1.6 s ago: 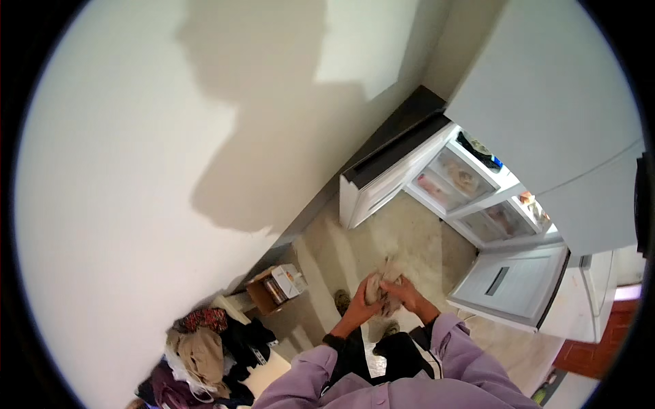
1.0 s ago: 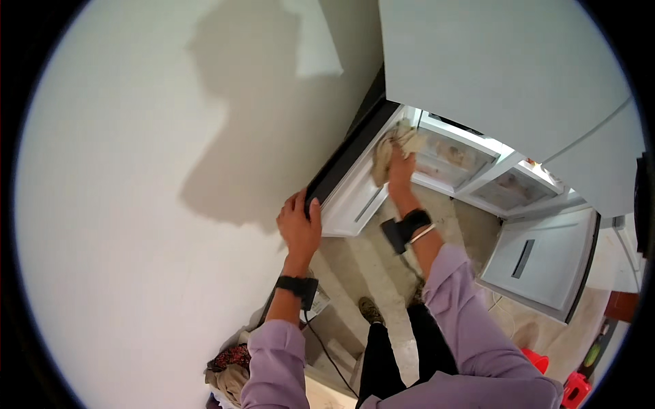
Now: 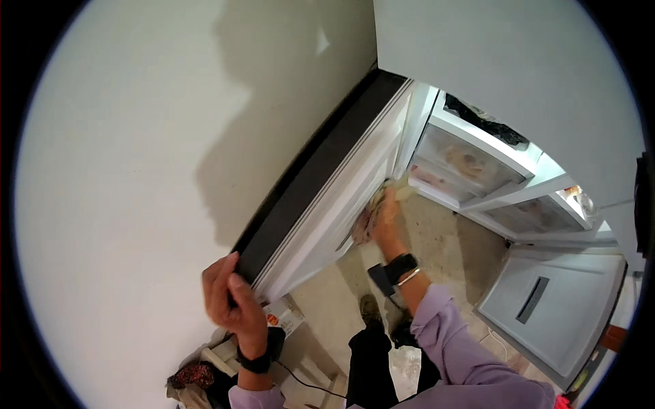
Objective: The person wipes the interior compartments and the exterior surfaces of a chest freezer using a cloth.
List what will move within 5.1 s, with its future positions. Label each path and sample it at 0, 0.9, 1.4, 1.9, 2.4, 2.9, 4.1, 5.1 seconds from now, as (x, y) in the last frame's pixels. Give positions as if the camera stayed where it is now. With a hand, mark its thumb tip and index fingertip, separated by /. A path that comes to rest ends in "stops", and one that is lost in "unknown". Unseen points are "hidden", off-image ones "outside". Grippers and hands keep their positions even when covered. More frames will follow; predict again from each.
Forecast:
beige cleaning cloth: (375, 212) (357, 235) (403, 241) (467, 188) (488, 149) (435, 115) (540, 193) (522, 187)
white freezer door with dark trim: (333, 197) (317, 171) (309, 168) (309, 168) (316, 162) (317, 162) (322, 166) (319, 170)
left hand: (231, 274)/(234, 257) (213, 280)/(174, 280) (240, 351)/(234, 339) (121, 352)/(104, 329) (319, 176)/(293, 112) (302, 155)/(281, 104) (280, 137)/(259, 92) (288, 138)/(260, 92)
right hand: (388, 190)/(376, 188) (362, 214)/(354, 219) (414, 225)/(405, 226) (466, 199)/(470, 182) (494, 148)/(508, 134) (423, 117)/(427, 101) (541, 189)/(550, 184) (528, 188)/(540, 189)

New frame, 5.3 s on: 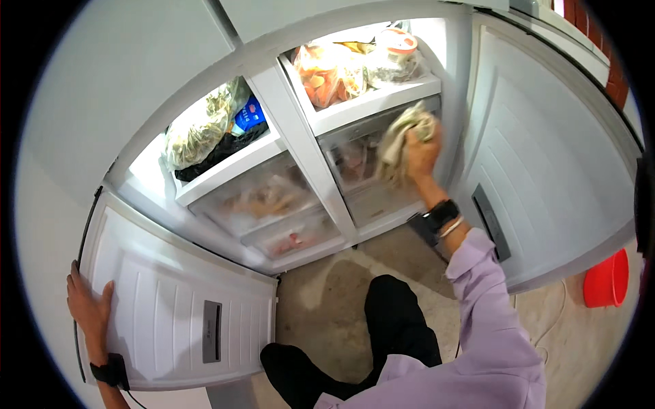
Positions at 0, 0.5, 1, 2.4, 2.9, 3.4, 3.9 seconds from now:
beige cleaning cloth: (403, 140) (424, 156) (418, 208) (372, 242) (335, 246) (287, 269) (332, 252)
white freezer door with dark trim: (176, 304) (177, 309) (176, 316) (172, 309) (163, 298) (156, 293) (150, 292)
left hand: (101, 285)/(70, 261) (96, 291)/(68, 265) (86, 294)/(60, 275) (90, 292)/(62, 273) (100, 286)/(65, 266) stops
right hand: (409, 130)/(421, 117) (423, 154)/(439, 144) (426, 203)/(431, 199) (374, 235)/(382, 223) (333, 247)/(343, 237) (284, 271)/(299, 258) (329, 253)/(333, 242)

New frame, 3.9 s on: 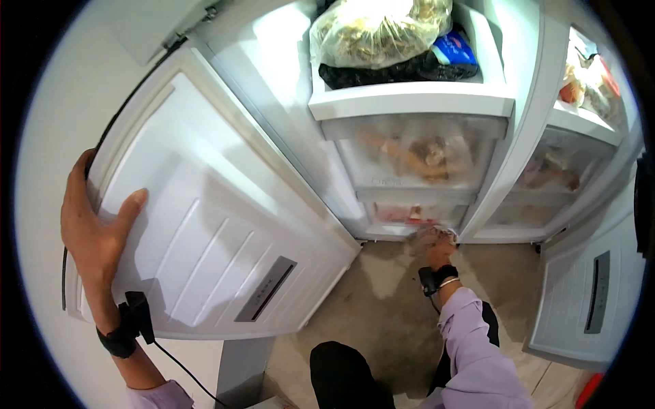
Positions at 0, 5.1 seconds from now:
white freezer door with dark trim: (210, 215) (232, 177)

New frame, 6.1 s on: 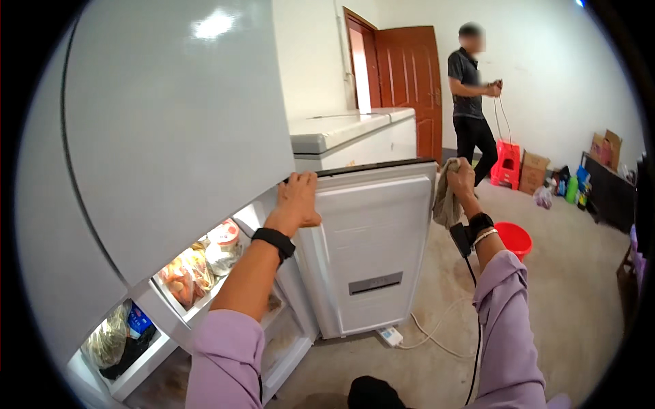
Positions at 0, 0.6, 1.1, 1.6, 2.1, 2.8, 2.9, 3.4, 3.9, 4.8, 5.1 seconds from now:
beige cleaning cloth: (447, 192) (427, 257) (404, 322) (326, 343) (322, 338) (381, 251) (381, 235) (295, 297) outside outside outside
white freezer door with dark trim: (370, 243) (364, 237) (366, 235) (357, 240) (369, 239) (361, 253) stops
left hand: (315, 215)/(318, 173) (316, 212)/(319, 165) (316, 208)/(319, 161) (313, 207)/(315, 161) (325, 208)/(324, 163) (322, 222)/(308, 187) (310, 245)/(300, 231) (257, 382)/(271, 373) outside (130, 357)/(86, 336) (137, 354)/(97, 323)
right hand: (451, 168)/(454, 164) (423, 250)/(434, 243) (413, 310)/(411, 313) (347, 332)/(336, 328) (336, 326)/(328, 323) (387, 234)/(380, 221) (383, 222)/(375, 203) (297, 277)/(294, 267) outside/(243, 408) outside outside

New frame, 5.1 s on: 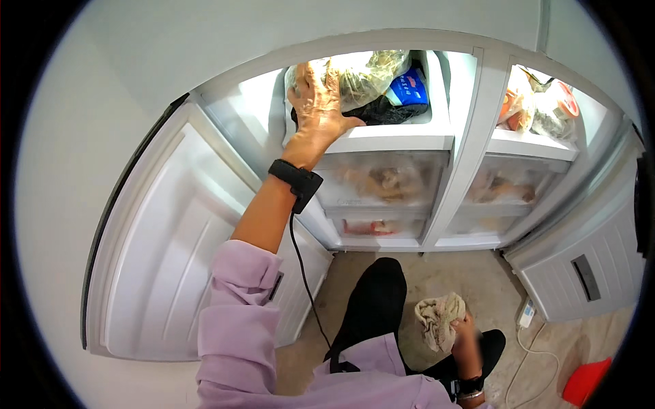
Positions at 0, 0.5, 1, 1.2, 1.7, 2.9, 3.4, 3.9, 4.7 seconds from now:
beige cleaning cloth: (439, 320) (445, 324) (448, 314) (454, 258) (440, 247) (478, 286) (503, 311) (489, 327) (473, 326)
clear bag of green vegetables: (356, 78) (354, 75) (361, 82) (350, 84) (357, 75) hidden (353, 79) (332, 81) (322, 82)
black plastic bag: (381, 111) (367, 102) (368, 109) (370, 112) (370, 112) (370, 112) (370, 112) (370, 112) (385, 99)
left hand: (360, 119)/(332, 62) (349, 89)/(330, 56) (353, 97)/(337, 58) (359, 101)/(328, 54) (361, 73)/(341, 55) unknown
right hand: (454, 320)/(444, 301) (459, 325)/(451, 311) (463, 311)/(458, 303) (464, 266)/(457, 242) (441, 250)/(444, 235) (478, 295)/(486, 282) (500, 322)/(507, 299) (492, 330)/(495, 317) (473, 329)/(475, 314)

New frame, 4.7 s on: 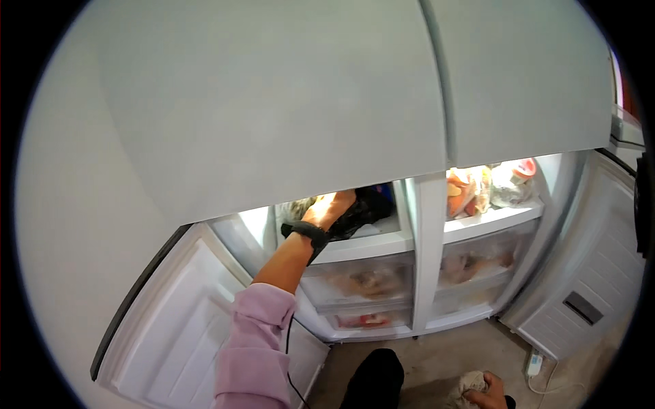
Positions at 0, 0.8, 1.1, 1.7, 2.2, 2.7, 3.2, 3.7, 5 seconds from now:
beige cleaning cloth: (469, 390) (452, 408) outside outside (480, 399) (484, 339) (445, 397) outside (569, 329)
white freezer door with dark trim: (588, 261) (588, 261) (588, 261) (588, 261) (588, 261) (588, 261) (588, 261) (588, 261) (557, 272)
black plastic bag: (360, 212) (353, 224) (353, 224) (353, 224) (353, 224) (353, 224) (353, 224) (353, 224) hidden
left hand: (338, 182)/(339, 171) (466, 208)/(482, 202) (462, 194)/(471, 192) (455, 187)/(472, 178) (470, 279)/(489, 265) (454, 297)/(450, 287) (461, 360)/(463, 356) (409, 395)/(408, 393) outside/(356, 381)
right hand: (468, 392)/(470, 379) (455, 402)/(454, 394) (456, 406)/(455, 399) (455, 408)/(452, 402) (488, 388)/(483, 380) (491, 329)/(488, 325) (447, 385)/(442, 384) outside/(480, 397) (588, 273)/(613, 290)

